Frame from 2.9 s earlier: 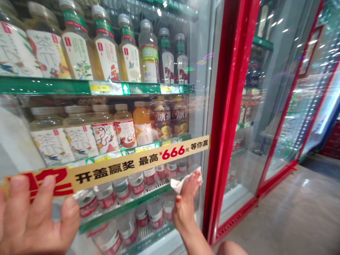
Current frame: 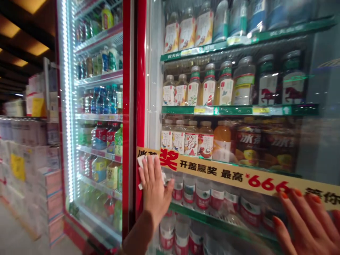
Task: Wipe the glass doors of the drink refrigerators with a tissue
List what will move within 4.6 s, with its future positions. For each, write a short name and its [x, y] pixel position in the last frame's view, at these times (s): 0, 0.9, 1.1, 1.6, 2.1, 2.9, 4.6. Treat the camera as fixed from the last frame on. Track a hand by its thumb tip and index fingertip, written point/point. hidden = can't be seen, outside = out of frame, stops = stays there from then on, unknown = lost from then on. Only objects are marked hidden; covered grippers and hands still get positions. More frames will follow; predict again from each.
white tissue: [146, 169] [187, 236] [167, 161] outside [167, 167] [170, 198] [156, 154]
left hand: [179, 192]/[164, 169] outside [190, 191]/[180, 164] outside [195, 198]/[181, 168] [185, 216]/[175, 194] [185, 172]/[168, 152]

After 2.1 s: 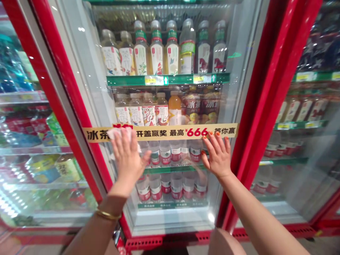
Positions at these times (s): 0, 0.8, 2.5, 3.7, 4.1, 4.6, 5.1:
white tissue: [122, 140] [132, 164] [105, 129] [163, 158] [167, 149] [166, 156] [158, 151]
left hand: [152, 156]/[137, 137] [148, 171]/[135, 158] [141, 139]/[120, 125] [184, 180]/[184, 158] [183, 161]/[180, 141] [180, 169]/[176, 147] [176, 163]/[169, 142]
right hand: [203, 150]/[205, 137] [203, 151]/[206, 138] [203, 155]/[204, 142] [200, 151]/[212, 137] [198, 152]/[206, 138] stops

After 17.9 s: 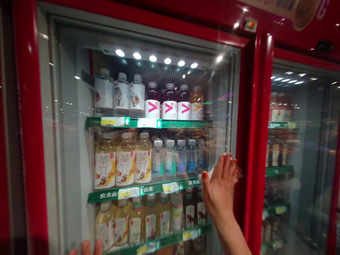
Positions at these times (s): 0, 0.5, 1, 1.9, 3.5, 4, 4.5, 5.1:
white tissue: [223, 174] [189, 175] [145, 178] [93, 252] [151, 154] [152, 177] [182, 245] [180, 234]
right hand: [194, 184]/[211, 167] [174, 192]/[184, 173] [132, 197]/[134, 176] outside unknown

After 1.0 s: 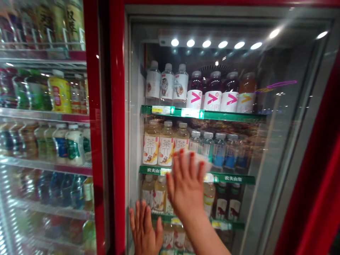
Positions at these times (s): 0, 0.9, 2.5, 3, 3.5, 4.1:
white tissue: [192, 161] [150, 206] [205, 140] [199, 161] [220, 227] [217, 217]
right hand: [179, 175]/[185, 158] [158, 233]/[142, 218] unknown

